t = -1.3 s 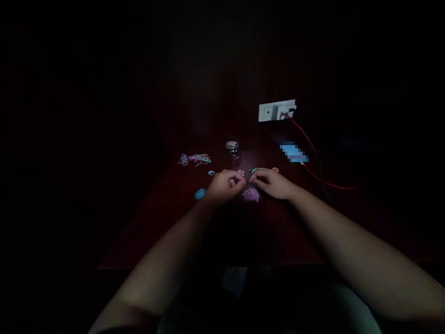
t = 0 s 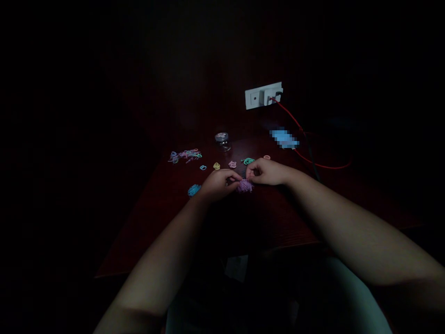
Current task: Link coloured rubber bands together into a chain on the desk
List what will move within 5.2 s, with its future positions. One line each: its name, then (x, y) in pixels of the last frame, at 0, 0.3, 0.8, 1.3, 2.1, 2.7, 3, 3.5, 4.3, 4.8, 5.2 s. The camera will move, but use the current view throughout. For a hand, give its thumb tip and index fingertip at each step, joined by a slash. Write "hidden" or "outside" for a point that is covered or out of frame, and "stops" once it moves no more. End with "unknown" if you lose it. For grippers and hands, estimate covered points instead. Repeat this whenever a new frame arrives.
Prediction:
small pink rubber band: (244, 178) (244, 176) (244, 174) (242, 174) (276, 171) hidden hidden hidden hidden hidden hidden
left hand: (239, 183)/(242, 180) (238, 182)/(241, 178) (241, 176)/(242, 175) (239, 175)/(239, 173) (237, 175)/(238, 174) (237, 173)/(237, 173) (227, 168)/(227, 168) (181, 169)/(181, 166) (186, 163)/(186, 161) (182, 160)/(182, 159) (188, 159)/(188, 158)
right hand: (251, 182)/(250, 182) (248, 176)/(248, 177) (246, 177)/(245, 176) (246, 177)/(244, 175) (277, 174)/(276, 173) (266, 176)/(269, 172) (267, 163)/(272, 165) (255, 169)/(261, 172) (260, 156)/(262, 160) (262, 152)/(265, 157) (259, 156)/(261, 161)

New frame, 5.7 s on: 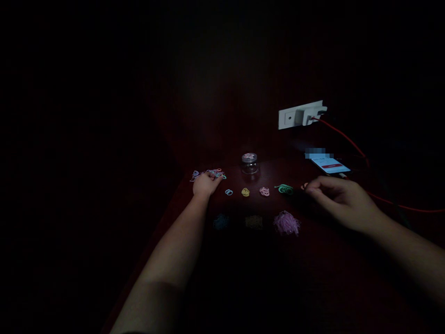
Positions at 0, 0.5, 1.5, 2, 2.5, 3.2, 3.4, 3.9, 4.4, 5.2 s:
left hand: (222, 177)/(216, 180) (216, 179)/(217, 178) (219, 188)/(216, 186) (219, 185)/(214, 181) (270, 207)/(265, 196) (273, 212)/(268, 201) (273, 212)/(269, 201) unknown
right hand: (308, 191)/(309, 196) (307, 191)/(308, 199) (296, 206)/(301, 211) (295, 213)/(295, 213) (289, 218)/(281, 213) (287, 227)/(280, 221) (287, 227)/(284, 225) (288, 222)/(286, 226) (293, 212)/(291, 215) (293, 202)/(293, 208)

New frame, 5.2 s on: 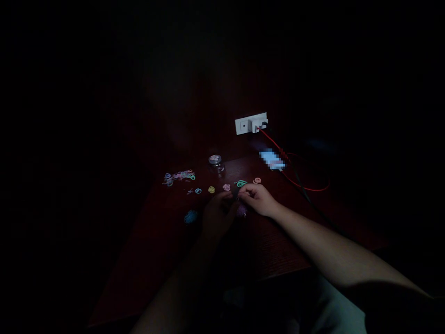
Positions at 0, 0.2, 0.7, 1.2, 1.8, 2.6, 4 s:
left hand: (237, 204)/(231, 194) (238, 199)/(237, 197) (233, 203)/(235, 203) (236, 206)/(238, 207) (234, 200)/(235, 203) (228, 196)/(229, 199) (230, 202)/(233, 201)
right hand: (238, 195)/(240, 199) (239, 195)/(241, 200) (243, 196)/(245, 200) (249, 187)/(257, 191) (239, 204)/(242, 204) (243, 195)/(250, 200) (240, 197)/(248, 199)

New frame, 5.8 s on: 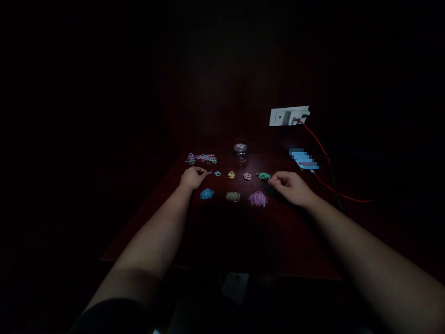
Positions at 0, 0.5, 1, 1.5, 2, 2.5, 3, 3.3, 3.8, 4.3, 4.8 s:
small lilac rubber band: hidden hidden (246, 174) (263, 181) (263, 185) (263, 187) stops
right hand: (268, 182)/(273, 187) (269, 181)/(273, 187) (262, 185)/(259, 175) (264, 183)/(264, 183) (265, 187)/(265, 188) (264, 191)/(267, 191) stops

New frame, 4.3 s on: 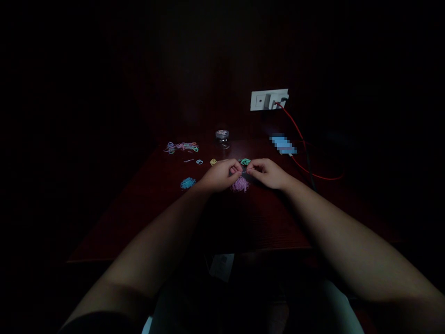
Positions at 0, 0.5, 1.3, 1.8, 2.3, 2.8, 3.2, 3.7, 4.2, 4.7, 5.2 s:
small pale rubber band: hidden hidden hidden hidden hidden hidden hidden hidden hidden (195, 151) (242, 172)
left hand: (240, 173)/(241, 173) (241, 173)/(241, 174) (241, 171)/(240, 175) (240, 172)/(240, 176) (242, 176)/(243, 178) (232, 164)/(234, 165) (198, 165)/(197, 161) unknown
right hand: (248, 172)/(248, 176) (247, 175)/(247, 176) (248, 176)/(248, 176) (251, 174)/(247, 174) (252, 173)/(247, 174) (251, 173)/(247, 174) (251, 169)/(250, 166) (250, 171)/(247, 166) (252, 166)/(251, 165) (250, 168)/(249, 168) (241, 178)/(242, 177)

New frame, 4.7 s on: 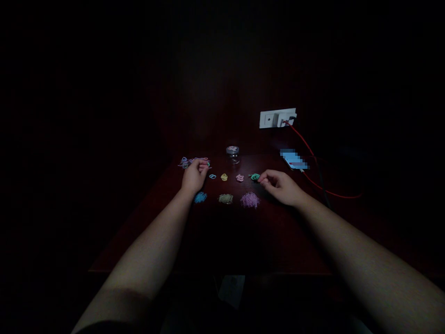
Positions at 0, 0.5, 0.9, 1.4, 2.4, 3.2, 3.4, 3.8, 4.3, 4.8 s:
small pale rubber band: (207, 167) (253, 189) stops
left hand: (207, 168)/(208, 165) (251, 191)/(251, 187) (250, 191)/(251, 188) (249, 191)/(250, 186) (248, 191)/(249, 189) (249, 191)/(249, 191) (249, 191)/(249, 190) (249, 191)/(248, 191) stops
right hand: (260, 184)/(260, 184) (252, 194)/(253, 193) (253, 191)/(254, 193) (255, 191)/(256, 192) stops

